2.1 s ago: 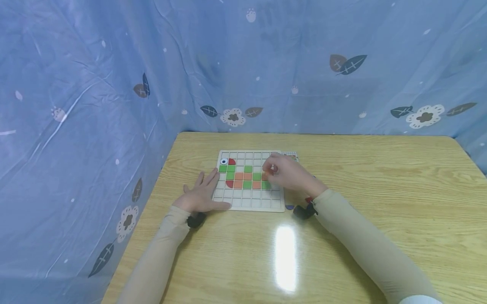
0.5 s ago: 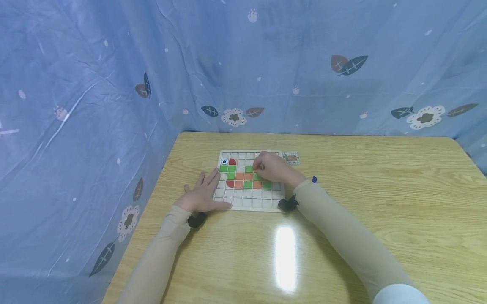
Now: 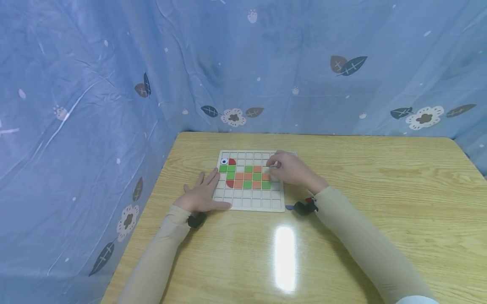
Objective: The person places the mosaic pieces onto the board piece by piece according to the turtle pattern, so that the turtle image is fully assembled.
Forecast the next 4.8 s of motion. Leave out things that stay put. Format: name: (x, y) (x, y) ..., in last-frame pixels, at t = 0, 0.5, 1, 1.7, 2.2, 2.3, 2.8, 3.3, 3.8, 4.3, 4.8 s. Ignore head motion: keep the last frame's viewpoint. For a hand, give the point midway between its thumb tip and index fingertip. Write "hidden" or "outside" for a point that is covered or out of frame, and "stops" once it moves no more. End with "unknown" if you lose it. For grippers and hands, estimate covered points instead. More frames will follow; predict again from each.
red quarter-circle tile: (309, 200) (309, 200) (309, 200) (312, 201) (314, 201) (314, 200) (306, 193) (271, 173) (245, 167) (241, 167) (240, 167)
right hand: (269, 169) (290, 178) (308, 198) (311, 203) (311, 205) (311, 206) (301, 198) (269, 178) (243, 172) (239, 172) (237, 172)

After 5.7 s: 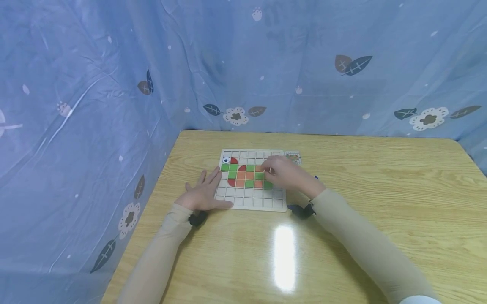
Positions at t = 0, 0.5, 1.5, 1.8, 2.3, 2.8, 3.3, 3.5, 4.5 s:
red quarter-circle tile: (321, 213) (321, 213) (322, 211) (322, 210) (324, 206) (323, 205) (323, 203) (324, 203) (312, 192)
right hand: (263, 173) (284, 179) (315, 208) (318, 212) (320, 211) (321, 209) (321, 208) (323, 207) (310, 197)

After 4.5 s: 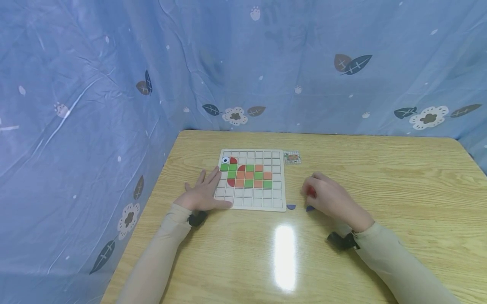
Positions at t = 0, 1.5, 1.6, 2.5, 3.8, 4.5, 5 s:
red quarter-circle tile: (311, 192) (268, 166) stops
right hand: (310, 197) (265, 171) (265, 171) (271, 169) (316, 178) (315, 183) (314, 184)

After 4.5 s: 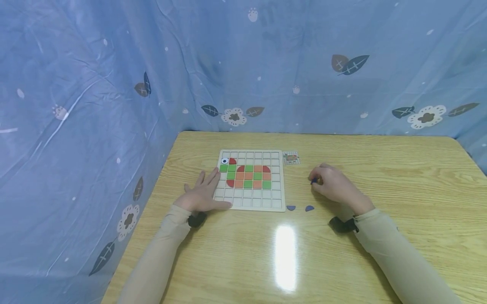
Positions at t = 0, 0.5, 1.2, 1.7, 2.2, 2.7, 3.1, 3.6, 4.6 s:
blue semicircle tile: (314, 181) (314, 180) (310, 185) (309, 185) (307, 183) (286, 175) (276, 175) stops
right hand: (314, 183) (313, 184) (312, 187) (309, 188) (305, 187) (285, 179) (276, 178) (276, 179) (293, 193)

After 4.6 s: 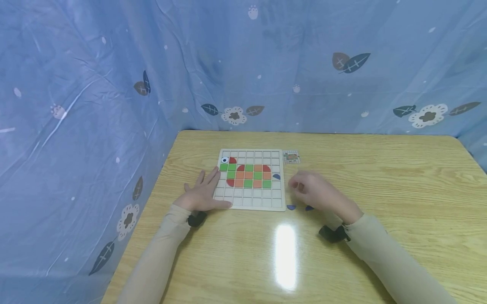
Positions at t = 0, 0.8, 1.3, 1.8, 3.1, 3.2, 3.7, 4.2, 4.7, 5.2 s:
blue semicircle tile: (291, 207) (291, 207) (290, 210) (294, 208) (298, 205) (298, 204) (298, 204) (281, 196) (249, 189) (238, 192)
right hand: (294, 192) (293, 211) (292, 214) (293, 211) (299, 208) (298, 209) (297, 208) (279, 201) (248, 193) (237, 194)

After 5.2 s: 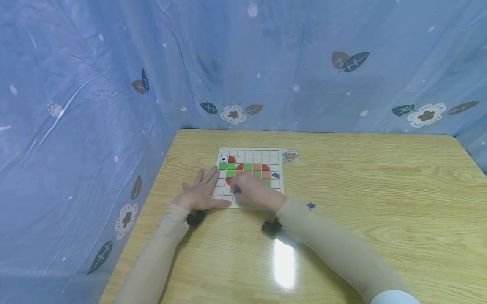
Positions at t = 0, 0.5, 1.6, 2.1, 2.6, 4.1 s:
blue semicircle tile: (311, 205) (311, 205) (311, 205) (311, 205) (311, 205) (294, 196)
right hand: (236, 193) (235, 193) (264, 191) (293, 192) (309, 201) (291, 202)

